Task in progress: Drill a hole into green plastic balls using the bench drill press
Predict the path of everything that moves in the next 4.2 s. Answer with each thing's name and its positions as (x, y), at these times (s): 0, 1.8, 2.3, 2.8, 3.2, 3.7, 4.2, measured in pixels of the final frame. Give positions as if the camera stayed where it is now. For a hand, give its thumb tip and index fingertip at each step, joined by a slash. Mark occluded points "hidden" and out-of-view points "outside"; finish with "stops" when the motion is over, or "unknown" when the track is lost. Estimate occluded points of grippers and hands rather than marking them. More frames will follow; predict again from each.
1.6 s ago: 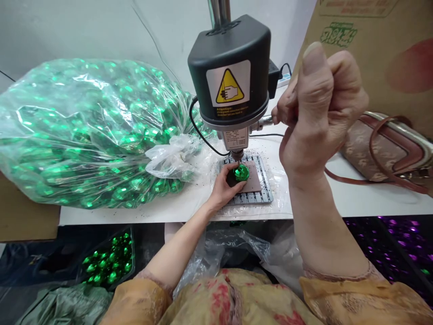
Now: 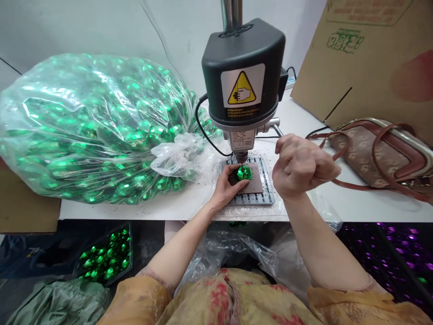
drill press feed lever: (279, 134) (280, 121) (283, 121) (284, 120) (283, 122) (282, 126) (281, 130)
shiny green plastic ball: hidden (214, 158) (232, 172) (240, 172) (243, 172) stops
left hand: (249, 180)/(240, 167) (214, 153)/(213, 148) (235, 173)/(229, 165) (247, 178)/(239, 164) (249, 180)/(240, 164) stops
right hand: (299, 146)/(303, 168) (332, 69)/(304, 116) (331, 71)/(311, 113) (334, 73)/(310, 115) (326, 80)/(310, 126) (315, 122)/(307, 154) (314, 139)/(302, 162)

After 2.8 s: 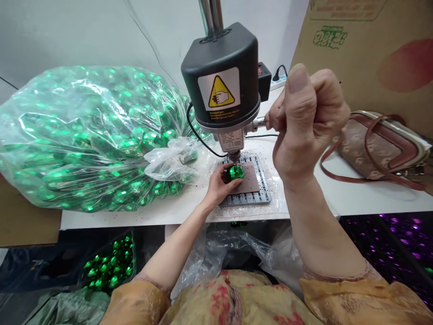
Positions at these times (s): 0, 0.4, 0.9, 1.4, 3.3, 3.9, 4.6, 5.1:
drill press feed lever: (265, 121) (264, 123) (265, 127) (266, 130) (260, 122) stops
shiny green plastic ball: hidden hidden hidden hidden hidden (224, 175) (238, 175) (239, 174)
right hand: (302, 75)/(290, 114) (296, 82)/(291, 126) (292, 122)/(293, 152) (295, 138)/(290, 160) (301, 74)/(288, 117) (303, 78)/(289, 116) (302, 78)/(292, 117) (302, 82)/(290, 124)

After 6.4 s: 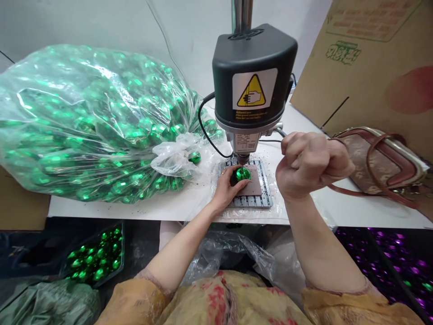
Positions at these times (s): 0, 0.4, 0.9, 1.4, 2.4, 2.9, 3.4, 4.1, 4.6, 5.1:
drill press feed lever: (282, 134) (284, 125) (284, 134) (285, 123) (287, 128) stops
shiny green plastic ball: (242, 175) (243, 174) (243, 174) (242, 175) (235, 230) hidden hidden hidden hidden hidden
shiny green plastic ball: (195, 158) (195, 158) (195, 158) (195, 158) (195, 158) (195, 158) (203, 158) (235, 172) (243, 173) (243, 175)
left hand: (248, 179)/(242, 167) (249, 179)/(242, 166) (248, 179)/(241, 167) (247, 177)/(240, 166) (237, 227)/(235, 223) (245, 222)/(248, 216) (214, 156)/(209, 151) (236, 172)/(229, 164) (245, 180)/(238, 166) (248, 182)/(240, 168)
right hand: (316, 132)/(313, 164) (337, 80)/(319, 131) (312, 146)/(305, 168) (344, 62)/(312, 121) (356, 55)/(325, 93) (353, 50)/(325, 102) (349, 52)/(314, 104) (345, 58)/(317, 107) (345, 62)/(320, 109) (343, 73)/(313, 126)

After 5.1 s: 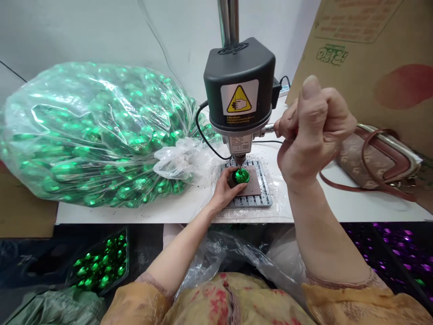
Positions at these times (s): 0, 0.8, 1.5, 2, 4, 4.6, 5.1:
shiny green plastic ball: hidden hidden hidden hidden (214, 151) (212, 174) (221, 176)
left hand: (247, 183)/(238, 169) (247, 183)/(240, 169) (247, 183)/(240, 169) (247, 183)/(239, 169) (223, 151)/(217, 148) (220, 178)/(211, 171) (222, 175)/(221, 164)
right hand: (312, 83)/(297, 127) (303, 127)/(301, 153) (298, 146)/(293, 163) (308, 98)/(298, 139) (314, 90)/(298, 128) (313, 92)/(299, 129) (316, 93)/(300, 127)

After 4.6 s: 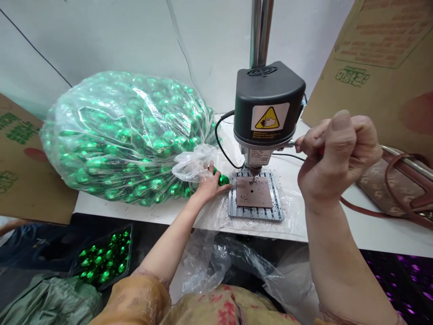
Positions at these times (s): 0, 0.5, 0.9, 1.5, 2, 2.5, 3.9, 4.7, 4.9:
shiny green plastic ball: (223, 181) (233, 184) (244, 184) (250, 183) (254, 186) (254, 187) (263, 257) hidden hidden
shiny green plastic ball: hidden (212, 184) (212, 184) (212, 184) (212, 184) (212, 184) (212, 184) (218, 184) (235, 183)
left hand: (231, 185)/(222, 178) (236, 183)/(234, 172) (241, 178)/(243, 174) (254, 188)/(250, 175) (259, 194)/(253, 177) (259, 194)/(254, 177) (262, 269)/(269, 256) (218, 190)/(224, 182) (234, 180)/(232, 172)
right hand: (343, 116)/(323, 147) (346, 117)/(325, 146) (346, 117)/(324, 145) (344, 119)/(327, 147) (343, 118)/(324, 150) (333, 141)/(320, 171) (343, 112)/(325, 143) (345, 113)/(330, 144) (347, 113)/(328, 144)

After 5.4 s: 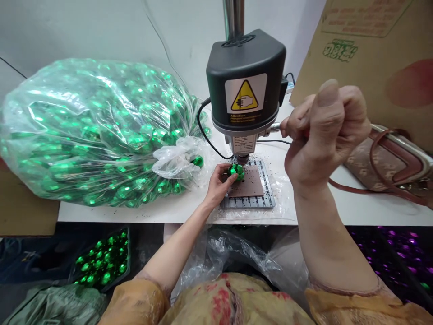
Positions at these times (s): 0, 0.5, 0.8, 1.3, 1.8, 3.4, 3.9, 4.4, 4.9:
shiny green plastic ball: (236, 172) (239, 173) (241, 173) (245, 176) (243, 176) hidden hidden hidden hidden
shiny green plastic ball: (197, 162) (197, 162) (197, 162) (197, 162) (197, 162) (197, 162) (198, 159) (235, 174) (245, 177)
left hand: (237, 173)/(231, 167) (242, 175)/(236, 163) (242, 174)/(237, 164) (250, 183)/(241, 169) (250, 184)/(242, 169) unknown
right hand: (330, 90)/(312, 126) (330, 88)/(314, 126) (329, 84)/(310, 126) (326, 79)/(309, 124) (316, 121)/(309, 155) (330, 85)/(312, 127) (328, 87)/(311, 128) stops

